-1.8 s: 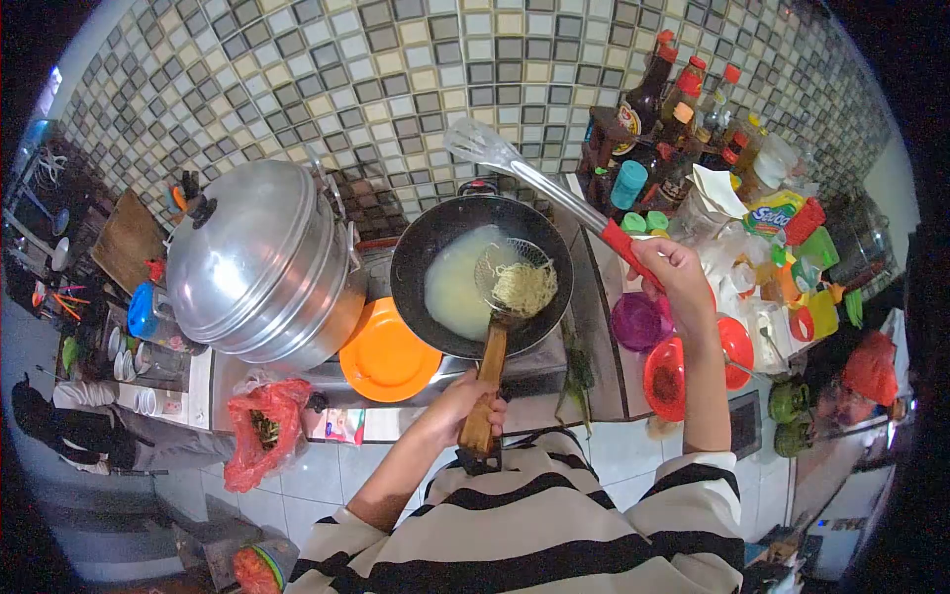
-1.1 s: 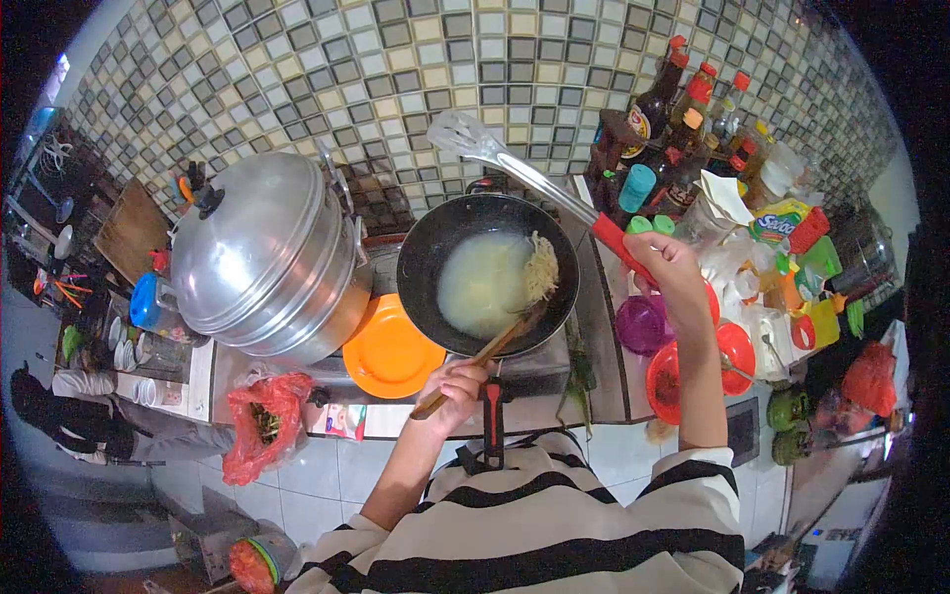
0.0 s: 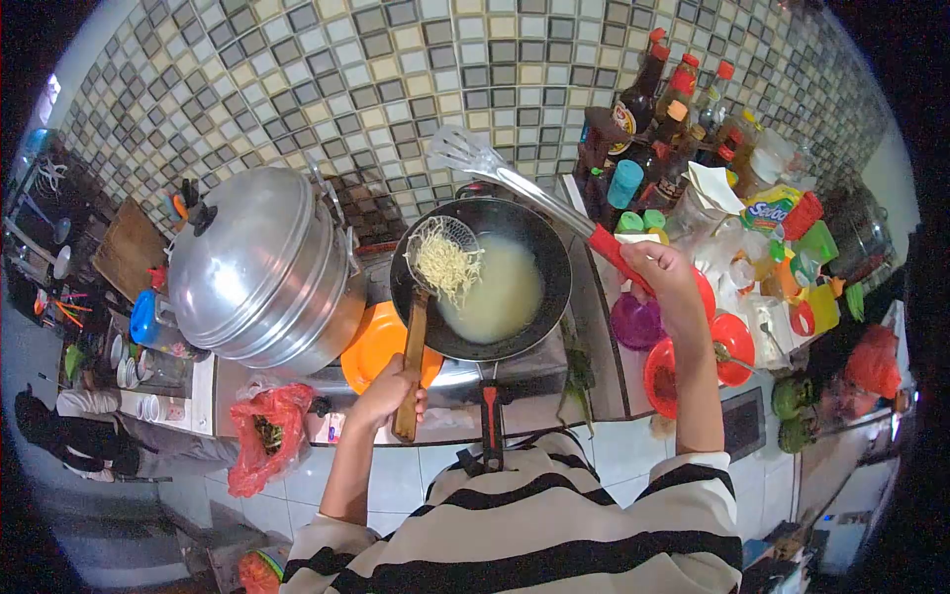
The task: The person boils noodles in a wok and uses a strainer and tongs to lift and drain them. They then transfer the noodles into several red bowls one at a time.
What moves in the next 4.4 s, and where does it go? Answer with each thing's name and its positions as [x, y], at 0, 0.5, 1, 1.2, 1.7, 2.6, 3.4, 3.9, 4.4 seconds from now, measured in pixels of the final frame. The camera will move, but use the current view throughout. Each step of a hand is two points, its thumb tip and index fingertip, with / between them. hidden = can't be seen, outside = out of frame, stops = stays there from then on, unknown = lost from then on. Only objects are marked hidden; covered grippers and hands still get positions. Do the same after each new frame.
wire strainer with wooden handle: [420, 309] [450, 337] [497, 339] [499, 342] [462, 330] [430, 316] [496, 346] [490, 337] [436, 336]
metal tongs with red handles: [543, 199] [547, 193] [529, 185] [530, 182] [515, 180] [537, 189] [525, 183] [510, 180] [522, 183]
batch of boiled noodles: [445, 264] [477, 288] [527, 290] [533, 286] [496, 276] [453, 269] [528, 292] [511, 280] [458, 284]
left hand: [422, 377]/[418, 368] [450, 406]/[449, 397] [478, 390]/[487, 390] [464, 374]/[480, 380] [401, 360]/[425, 358] [431, 382]/[428, 376] [470, 386]/[486, 388] [432, 375]/[454, 369] [384, 368]/[402, 374]
right hand: [630, 248]/[619, 256] [632, 242]/[624, 253] [622, 233]/[615, 248] [621, 231]/[614, 246] [608, 223]/[603, 245] [627, 236]/[617, 249] [621, 231]/[613, 249] [607, 227]/[599, 240] [616, 232]/[608, 243]

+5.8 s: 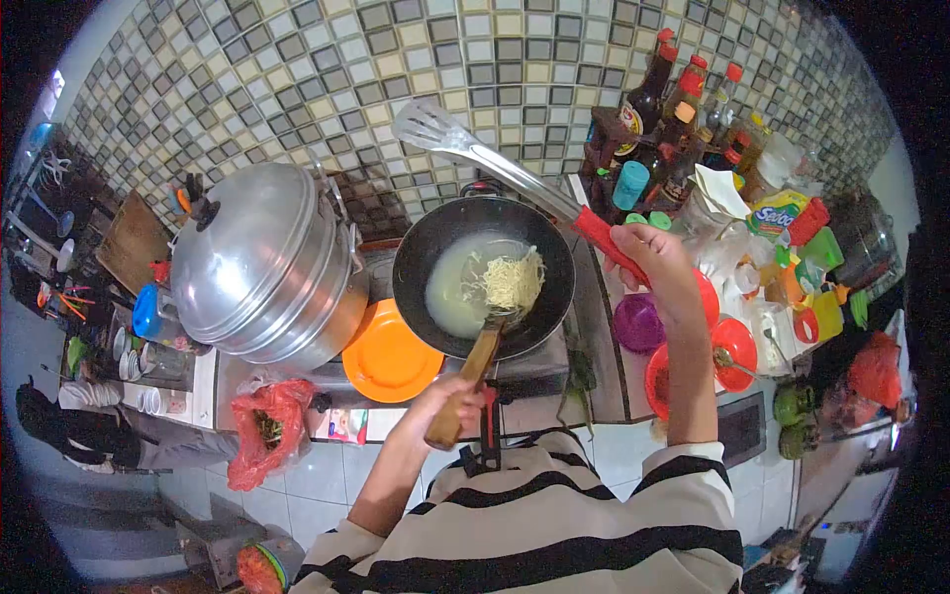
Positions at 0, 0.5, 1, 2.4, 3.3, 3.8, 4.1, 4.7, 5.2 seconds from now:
wire strainer with wooden handle: [490, 333] [498, 333] [443, 314] [478, 340] [443, 330] [415, 327] stops
metal tongs with red handles: [524, 181] [503, 181] [514, 182] [519, 186] [558, 266] [573, 271] [566, 288] [528, 262] [541, 241]
batch of boiled noodles: [509, 281] [523, 272] [474, 265] [498, 291] [486, 302] [463, 299] stops
left hand: [468, 379]/[478, 381] [448, 366]/[472, 365] [399, 336]/[417, 339] [466, 410]/[466, 402] [412, 395]/[410, 393] [376, 384]/[378, 385] [375, 381]/[375, 383] stops
right hand: [618, 230]/[610, 244] [599, 224]/[590, 236] [611, 230]/[602, 241] [610, 232]/[602, 249] [589, 263]/[604, 290] [613, 260]/[618, 282] [608, 278]/[611, 303] [562, 272]/[552, 299] [587, 258]/[582, 292]

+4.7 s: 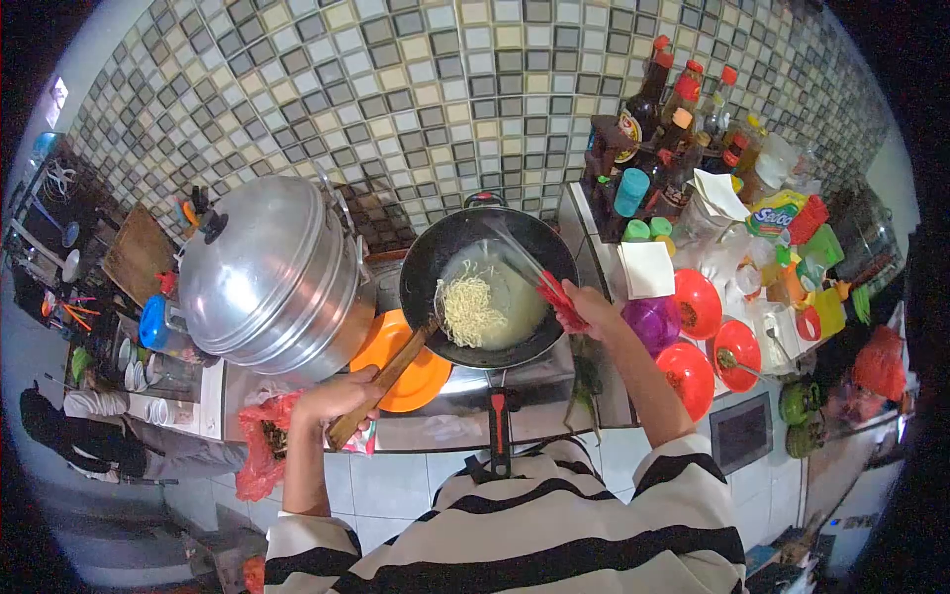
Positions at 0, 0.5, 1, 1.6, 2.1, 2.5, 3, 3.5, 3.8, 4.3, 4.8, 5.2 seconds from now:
wire strainer with wooden handle: [423, 334] [425, 332] [422, 306] [470, 322] [501, 343] [476, 319] [463, 306] [457, 315] [464, 325] [462, 332] [453, 329] [483, 347]
metal tongs with red handles: [533, 270] [545, 250] [565, 267] [580, 265] [582, 259] [590, 283] [537, 325] [556, 309] [527, 289] [564, 313] [567, 303] [584, 290]
batch of boiled noodles: [469, 309] [470, 308] [455, 271] [493, 278] [527, 288] [493, 264] [480, 250] [469, 259] [473, 272] [478, 279] [473, 282] [503, 296]
left hand: [382, 390]/[384, 390] [387, 385]/[389, 385] [406, 369]/[406, 363] [461, 379]/[460, 370] [472, 374]/[479, 384] [463, 377]/[465, 375] [459, 370]/[456, 365] [461, 383]/[456, 377] [467, 388]/[465, 380] [458, 390]/[454, 383] [458, 400]/[455, 389] [482, 414]/[478, 407]
right hand: [566, 280]/[557, 307] [591, 265]/[586, 299] [602, 281]/[604, 310] [622, 286]/[621, 318] [627, 280]/[624, 310] [635, 306]/[625, 335] [573, 357]/[557, 380] [581, 338]/[558, 358] [564, 330]/[551, 357] [606, 350]/[609, 381] [613, 341]/[608, 370] [629, 322]/[615, 351]

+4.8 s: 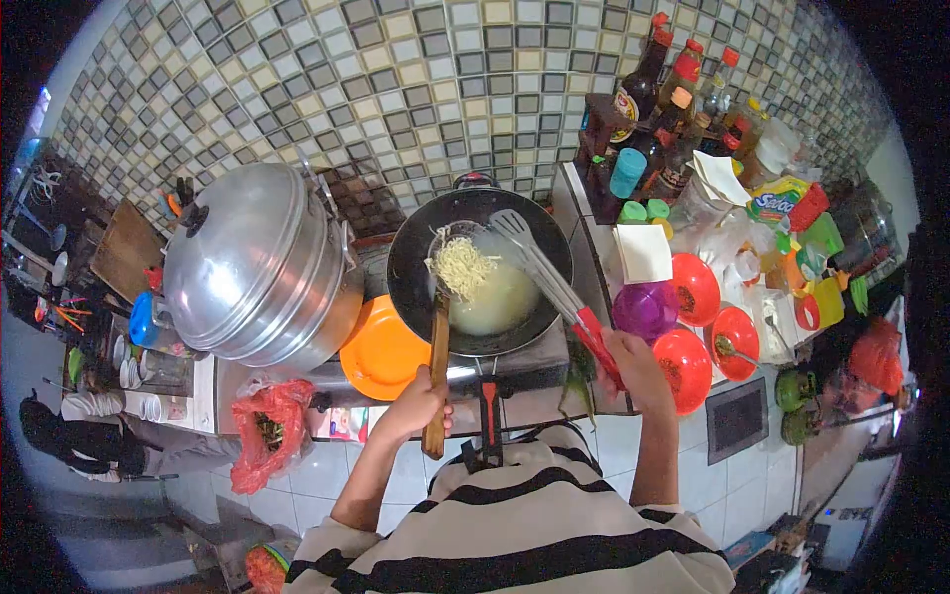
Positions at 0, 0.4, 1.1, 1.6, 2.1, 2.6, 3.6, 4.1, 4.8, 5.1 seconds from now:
wire strainer with wooden handle: [441, 316] [472, 336] [497, 334] [478, 328] [443, 330] [423, 315] [480, 334] [493, 333] [437, 323] [432, 316]
metal tongs with red handles: [560, 290] [578, 276] [585, 266] [564, 261] [569, 266] [574, 270] [568, 270] [559, 266] stops
batch of boiled noodles: [462, 267] [493, 281] [526, 278] [504, 268] [463, 278] [449, 265] [509, 286] [513, 278] [461, 269] [460, 267]
left hand: [447, 390]/[445, 379] [471, 406]/[468, 398] [460, 366]/[476, 370] [419, 364]/[451, 358] [387, 362]/[413, 360] [410, 370]/[412, 366] [468, 392]/[470, 386] [442, 360]/[464, 361] [395, 353]/[418, 352] [417, 367]/[421, 365]
right hand: [609, 330]/[603, 360] [626, 311]/[610, 340] [635, 306]/[612, 330] [618, 301]/[599, 326] [620, 306]/[601, 328] [626, 309]/[606, 335] [622, 309]/[601, 336] stops

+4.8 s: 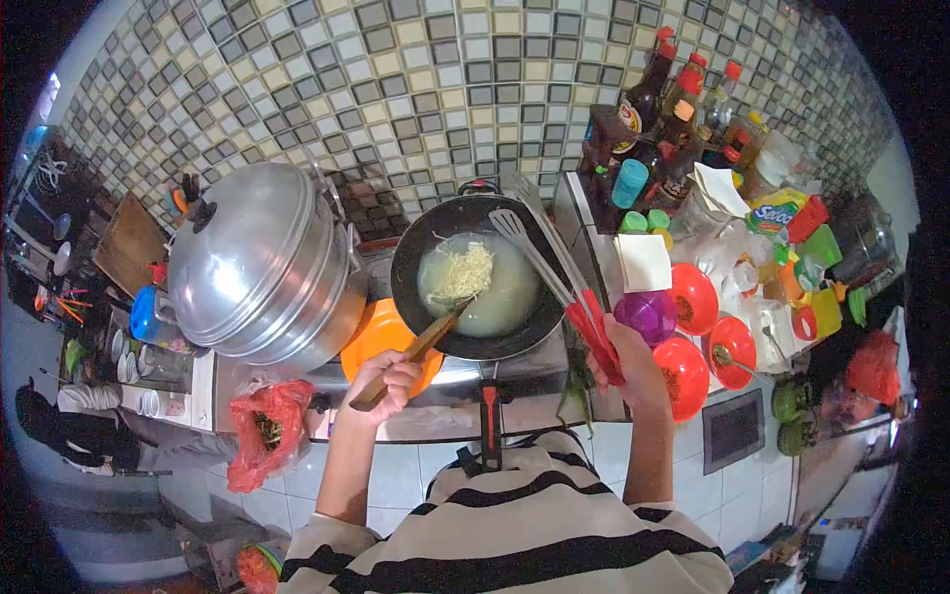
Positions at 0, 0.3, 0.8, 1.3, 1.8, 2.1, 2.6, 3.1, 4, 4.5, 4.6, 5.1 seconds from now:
wire strainer with wooden handle: [441, 325] [436, 319] [440, 319] [486, 346] [500, 341] [484, 339] [442, 334] [448, 313] [448, 286] [437, 303] [437, 308] [459, 333]
metal tongs with red handles: [560, 275] [563, 278] [567, 280] [557, 277] [558, 274] [547, 273] [560, 277] [564, 288] [534, 325] [541, 303] [542, 299] [516, 310]
batch of boiled noodles: [466, 273] [464, 272] [465, 271] [510, 295] [521, 286] [507, 284] [458, 281] [464, 250] [463, 209] [447, 232] [446, 240] [461, 274]
left hand: [399, 354]/[421, 353] [420, 369]/[424, 367] [438, 383]/[434, 378] [482, 406]/[482, 401] [462, 370]/[486, 371] [427, 372]/[456, 367] [398, 373]/[423, 368] [437, 393]/[437, 384] [447, 376]/[445, 365] [443, 387]/[442, 375] [443, 391]/[443, 381] [458, 408]/[459, 398]
right hand: [614, 313]/[592, 340] [616, 318]/[596, 345] [620, 324]/[600, 349] [613, 319]/[595, 346] [614, 315]/[594, 341] [604, 314]/[587, 342] [614, 317]/[597, 345] [610, 331]/[596, 354] [584, 361]/[561, 393] [573, 338]/[550, 362] [574, 337]/[554, 361] [556, 355]/[564, 367]

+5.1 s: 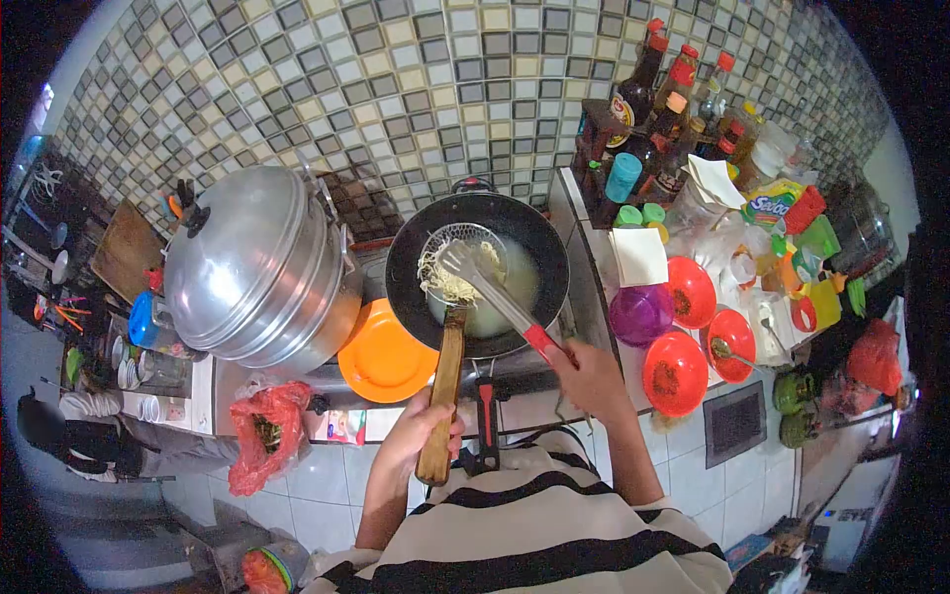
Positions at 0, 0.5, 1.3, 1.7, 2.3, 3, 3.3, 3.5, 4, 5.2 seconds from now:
wire strainer with wooden handle: [453, 331] [448, 331] [456, 331] [454, 334] [460, 340] [465, 352] [460, 350] [464, 349] [504, 340] [531, 348]
metal tongs with red handles: [509, 307] [517, 315] [522, 314] [525, 323] [523, 310] [552, 291] [556, 289] [576, 291] [726, 319] [718, 424]
batch of boiled noodles: [453, 272] [451, 267] [461, 263] [460, 269] [463, 281] [490, 286] [483, 295] [486, 295] [523, 286] [541, 295]
small clump of noodles: hidden hidden hidden hidden hidden [487, 234] [492, 221] [511, 218] [672, 222] [691, 371]
left hand: [453, 406]/[454, 397] [457, 415]/[452, 404] [465, 425]/[463, 404] [463, 424]/[462, 405] [456, 419]/[458, 404] [446, 417]/[454, 406] [437, 411]/[446, 404] [440, 413]/[444, 404] [475, 401]/[477, 396] [506, 408]/[512, 401]
right hand: [550, 351]/[560, 363] [549, 358]/[566, 361] [550, 359]/[567, 367] [555, 361]/[558, 375] [565, 349]/[562, 370] [594, 345]/[587, 366] [602, 352]/[589, 376] [618, 357]/[605, 381] [759, 398]/[742, 418] [739, 467]/[746, 468]

